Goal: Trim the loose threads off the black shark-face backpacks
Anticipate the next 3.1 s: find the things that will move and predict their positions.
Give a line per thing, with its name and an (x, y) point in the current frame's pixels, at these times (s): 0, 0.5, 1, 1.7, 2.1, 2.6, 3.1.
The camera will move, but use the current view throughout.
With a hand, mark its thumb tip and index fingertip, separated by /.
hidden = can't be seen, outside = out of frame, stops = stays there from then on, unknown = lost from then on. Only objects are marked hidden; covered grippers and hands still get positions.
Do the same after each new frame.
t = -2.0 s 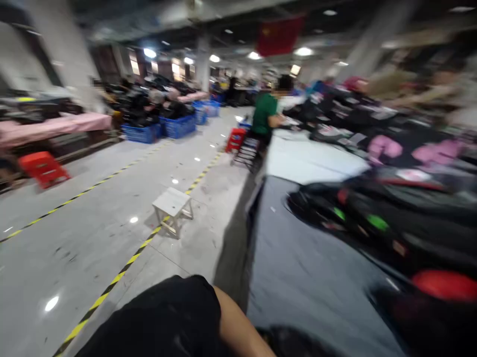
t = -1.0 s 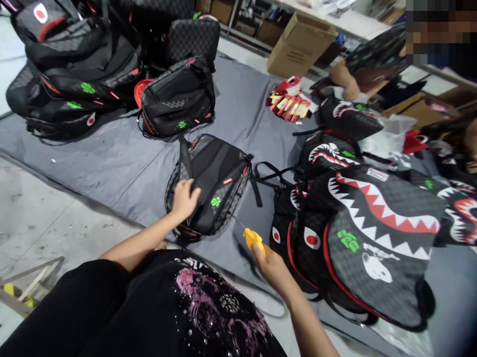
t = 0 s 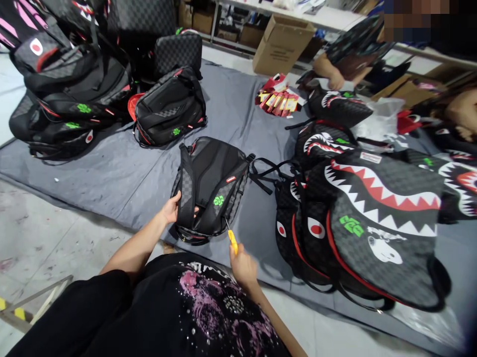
yellow air blow gun: (233, 242) (231, 234) (235, 242) (218, 261) (216, 257) (236, 249) (230, 260)
left hand: (180, 192)/(194, 200) (182, 190)/(199, 200) (176, 190)/(197, 198) (177, 189)/(195, 196) (198, 228)/(206, 207) (218, 205)/(224, 196) (215, 247)/(216, 247)
right hand: (231, 246)/(234, 249) (229, 240)/(232, 243) (232, 247)/(235, 250) (218, 265)/(221, 266) (217, 260)/(217, 261) (235, 255)/(228, 254) (232, 267)/(226, 268)

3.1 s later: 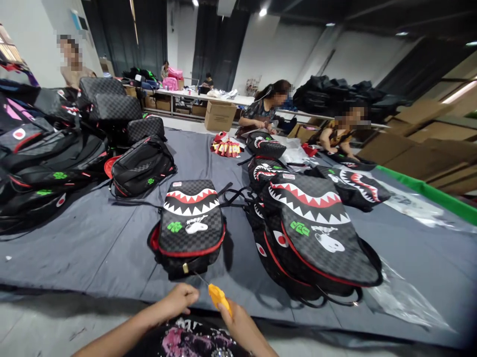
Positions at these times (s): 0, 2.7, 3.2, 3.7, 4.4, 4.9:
yellow air blow gun: (218, 297) hidden hidden (233, 270) (205, 263) (201, 263)
black shark-face backpack: (189, 224) (190, 236) (182, 241) (187, 238) (191, 231) (188, 231)
left hand: (199, 285)/(202, 286) (205, 235)/(198, 240) (189, 220)/(184, 227) (194, 222)/(189, 228) (200, 220)/(193, 224) (197, 219)/(189, 224)

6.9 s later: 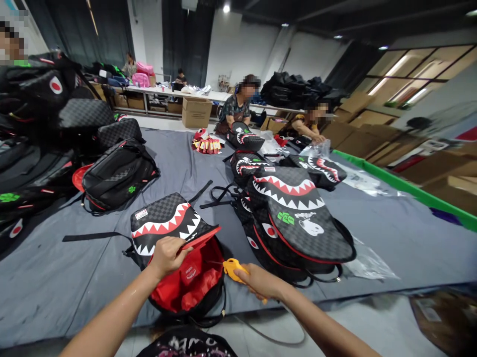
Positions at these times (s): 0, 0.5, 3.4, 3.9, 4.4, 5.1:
yellow air blow gun: (235, 270) (234, 274) hidden hidden (214, 276) (196, 265)
black shark-face backpack: (177, 253) (179, 254) (312, 192) stops
black shark-face backpack: (118, 177) (118, 177) (115, 175) (124, 187) (144, 260) (129, 246)
left hand: (189, 246)/(185, 248) (192, 253)/(188, 254) (132, 195)/(125, 189) (161, 217)/(160, 218) (179, 274)/(177, 258) (137, 253)/(123, 242)

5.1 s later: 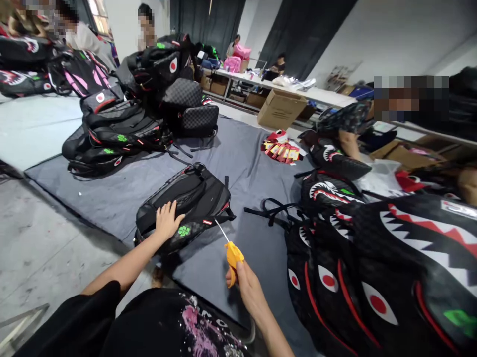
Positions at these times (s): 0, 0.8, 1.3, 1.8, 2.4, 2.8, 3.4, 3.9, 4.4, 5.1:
yellow air blow gun: (233, 258) (197, 220) (195, 215) (231, 202) (238, 237) (243, 224) (215, 283) (207, 261) (213, 266) (221, 272)
black shark-face backpack: (183, 208) (183, 214) (183, 217) (179, 213) (181, 214) (183, 212) (185, 223) (186, 219) (190, 217) (191, 213)
right hand: (239, 260)/(229, 267) (201, 213)/(204, 223) (197, 213)/(201, 223) (227, 206)/(234, 217) (239, 231)/(246, 245) (240, 231)/(245, 244) (216, 287)/(219, 289) (208, 268)/(211, 267) unknown

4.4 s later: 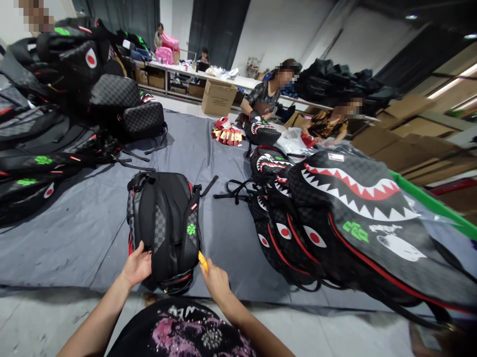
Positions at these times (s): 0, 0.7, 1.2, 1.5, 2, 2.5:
yellow air blow gun: (200, 265) (208, 267) (220, 300) (214, 292) (209, 294) (204, 288)
black shark-face backpack: (164, 228) (163, 223) (164, 218) (164, 216) (166, 214) (168, 214)
left hand: (147, 243)/(160, 245) (138, 239)/(159, 240) (143, 235)/(162, 237) (144, 234)/(162, 236) (145, 233)/(162, 237) (155, 236)/(166, 239)

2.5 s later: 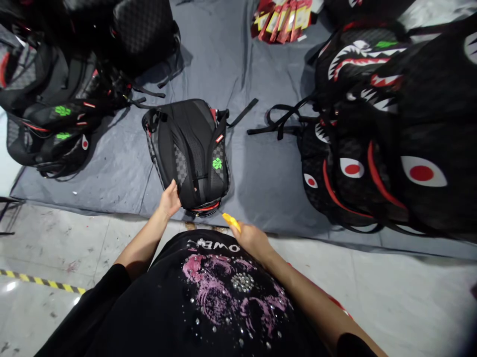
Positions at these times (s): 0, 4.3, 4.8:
yellow air blow gun: (232, 222) (274, 200) (268, 218)
black shark-face backpack: (188, 156) (216, 174) (216, 177)
left hand: (177, 178)/(190, 181) (238, 156)/(226, 163) (240, 157)/(228, 164)
right hand: (228, 225)/(232, 228) (270, 204)/(280, 215) (263, 217)/(270, 224)

